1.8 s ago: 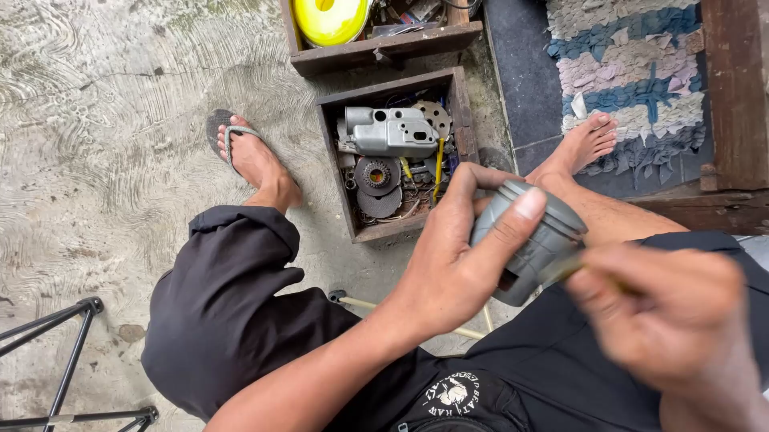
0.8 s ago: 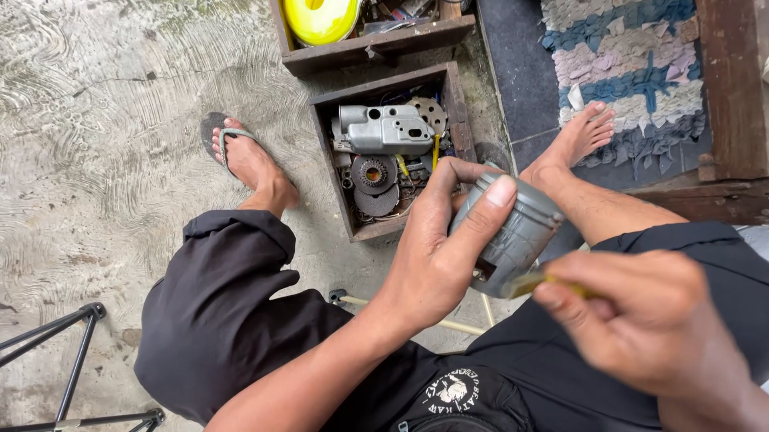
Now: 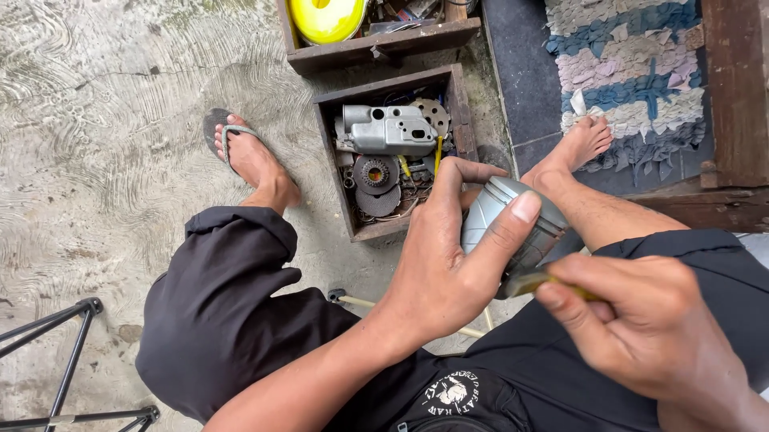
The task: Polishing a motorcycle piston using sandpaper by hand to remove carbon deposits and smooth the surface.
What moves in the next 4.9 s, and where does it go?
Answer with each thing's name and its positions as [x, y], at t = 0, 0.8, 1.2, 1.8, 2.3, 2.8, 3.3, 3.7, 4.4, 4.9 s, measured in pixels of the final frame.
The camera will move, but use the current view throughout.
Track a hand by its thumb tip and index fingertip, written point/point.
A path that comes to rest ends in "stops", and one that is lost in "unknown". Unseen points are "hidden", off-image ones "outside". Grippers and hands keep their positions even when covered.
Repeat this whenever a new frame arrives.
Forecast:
small yellow-handled brush: [561, 284] [560, 277] [592, 263] [559, 285] [592, 267] [595, 265] [569, 287] [589, 270] [563, 291] [549, 299]
left hand: [526, 211]/[499, 185] [524, 213]/[517, 177] [536, 221]/[528, 185] [527, 219]/[520, 184] [533, 218]/[527, 186] [527, 219]/[523, 187] stops
right hand: [556, 289]/[560, 282] [550, 288]/[552, 285] [572, 277]/[581, 262] [542, 298]/[547, 292] [570, 277]/[577, 266] [575, 272]/[578, 258] [555, 302]/[563, 291] [572, 282]/[580, 265] [548, 305]/[558, 306] [543, 314]/[554, 315]

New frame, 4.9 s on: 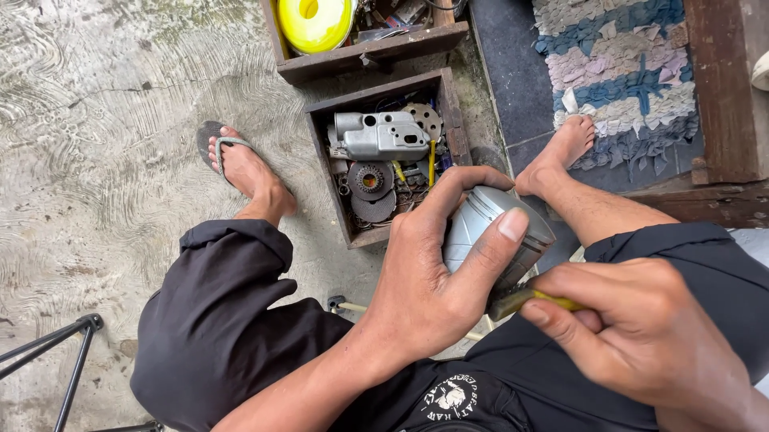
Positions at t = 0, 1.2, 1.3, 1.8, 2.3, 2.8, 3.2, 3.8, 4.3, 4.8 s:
gray metal piston: [497, 245] [501, 241] [500, 242] [500, 244] [498, 247] [498, 249] [511, 256] [517, 266] [503, 259] [533, 267]
small yellow-handled brush: [541, 300] [588, 266] [552, 294] [575, 272] [575, 272] [568, 282] [562, 290] [542, 302] [563, 286] [601, 279]
left hand: [513, 228]/[509, 195] [515, 223]/[511, 193] [515, 225]/[509, 195] [514, 222]/[510, 190] [510, 223]/[509, 190] [511, 228]/[513, 191] [524, 236]/[525, 193] [535, 244]/[538, 198] [502, 221]/[524, 191] [535, 229]/[554, 190]
right hand: [535, 315]/[546, 316] [568, 274]/[576, 268] [536, 310]/[550, 315] [557, 286]/[568, 283] [561, 286]/[564, 277] [552, 296]/[566, 299] [549, 305]/[564, 314] [534, 314]/[528, 315] [543, 296]/[550, 305] [582, 287]/[602, 300]

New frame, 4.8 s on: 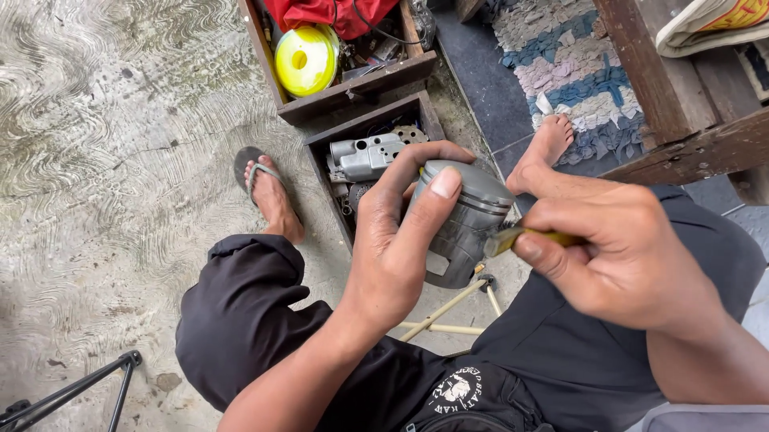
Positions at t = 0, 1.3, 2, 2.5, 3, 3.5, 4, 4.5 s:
small yellow-handled brush: [533, 238] [508, 255] [493, 265] [495, 258] [513, 247] [495, 266] [534, 232] [513, 250]
left hand: [446, 186]/[468, 161] [439, 173]/[464, 154] [444, 187]/[464, 168] [443, 185]/[462, 163] [459, 200]/[463, 168] [454, 195]/[463, 166] [468, 200]/[472, 174] [469, 203]/[462, 175]
right hand: [518, 246]/[539, 257] [496, 268]/[509, 276] [483, 277]/[501, 284] [483, 271]/[495, 283] [500, 261]/[518, 275] [487, 279]/[502, 284] [515, 242]/[531, 250] [500, 262]/[522, 276]

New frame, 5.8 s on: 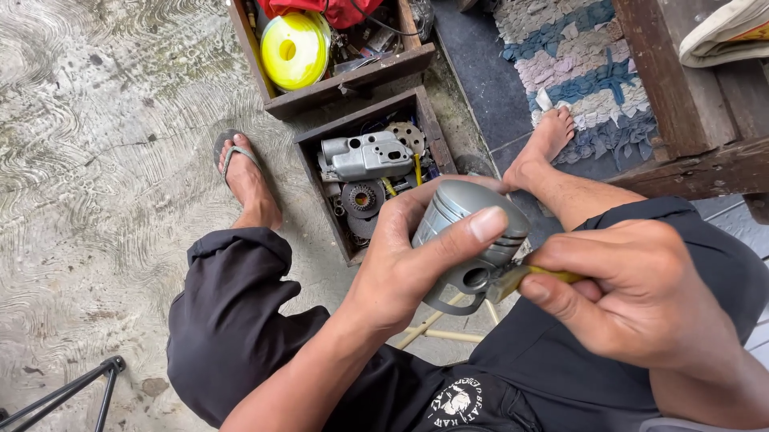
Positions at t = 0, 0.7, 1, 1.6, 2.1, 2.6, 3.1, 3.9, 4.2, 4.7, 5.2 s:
gray metal piston: [469, 244] [473, 237] [471, 236] [462, 229] [459, 227] [465, 228] [457, 231] stops
small yellow-handled brush: [537, 275] [531, 267] [515, 282] [532, 256] [528, 261] [515, 274] [506, 276] [504, 276] [508, 276] [492, 289] [499, 277]
left hand: [487, 226]/[500, 199] [475, 204]/[499, 204] [462, 192]/[500, 206] [493, 217]/[496, 192] [493, 216]/[480, 187] [494, 212]/[494, 197] [484, 213]/[490, 206] [470, 197]/[480, 224] [477, 206]/[489, 216] stops
right hand: [524, 287]/[548, 299] [518, 284]/[533, 292] [508, 297]/[522, 303] [522, 270]/[540, 277] [521, 277]/[537, 279] [508, 290]/[527, 295] [502, 295]/[518, 300] [503, 296]/[507, 296] [504, 298]/[514, 300] [491, 304]/[504, 307] [496, 294]/[513, 303]

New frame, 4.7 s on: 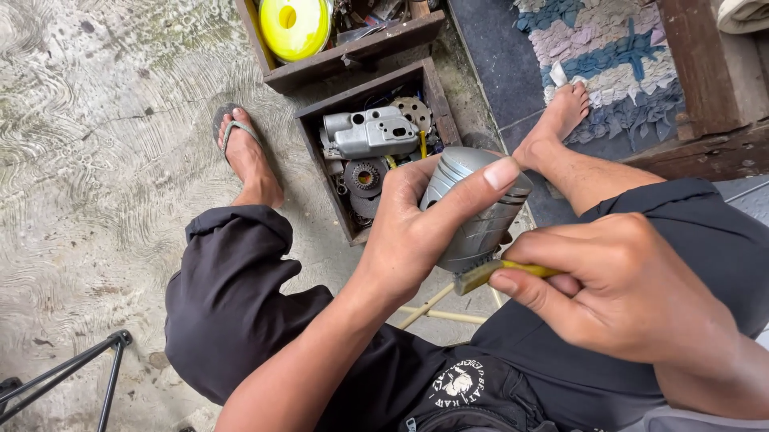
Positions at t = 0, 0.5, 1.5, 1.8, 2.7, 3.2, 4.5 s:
gray metal piston: [475, 209] [475, 209] [485, 218] [451, 342] [444, 311] [449, 302] [492, 284]
small yellow-handled brush: [507, 269] [515, 257] [545, 239] [507, 366] [487, 337] [492, 353] [537, 336]
left hand: [496, 179]/[504, 192] [497, 181]/[508, 190] [501, 186]/[510, 198] [444, 323]/[477, 288] [429, 289]/[470, 273] [439, 283]/[464, 265] [496, 277]/[501, 252]
right hand: [506, 285]/[520, 288] [511, 275]/[529, 285] [524, 260]/[533, 263] [506, 378]/[528, 389] [479, 344]/[491, 351] [481, 355]/[496, 366] [526, 335]/[525, 347]

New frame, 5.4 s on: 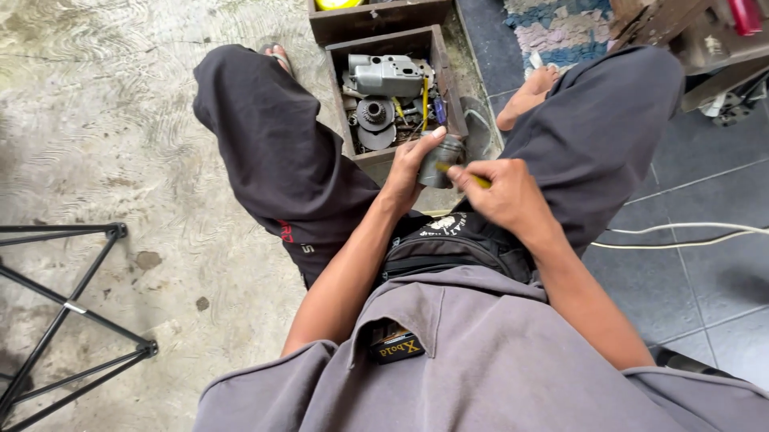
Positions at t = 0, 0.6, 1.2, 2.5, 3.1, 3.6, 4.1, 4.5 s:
small yellow-handled brush: [464, 175] [479, 165] [468, 183] [477, 173] [461, 189] [456, 182] [466, 171] [458, 181]
left hand: [442, 127]/[447, 145] [450, 125]/[457, 145] [449, 127]/[454, 147] [446, 128]/[452, 152] [441, 125]/[446, 145] [438, 129]/[448, 147] [426, 128]/[445, 149] [427, 128]/[438, 145]
right hand: [459, 177]/[464, 190] [471, 160]/[475, 186] [459, 185]/[470, 205] [469, 171]/[477, 195] [453, 188]/[465, 210] [448, 181]/[462, 204] [458, 172]/[468, 193] [454, 183]/[462, 200]

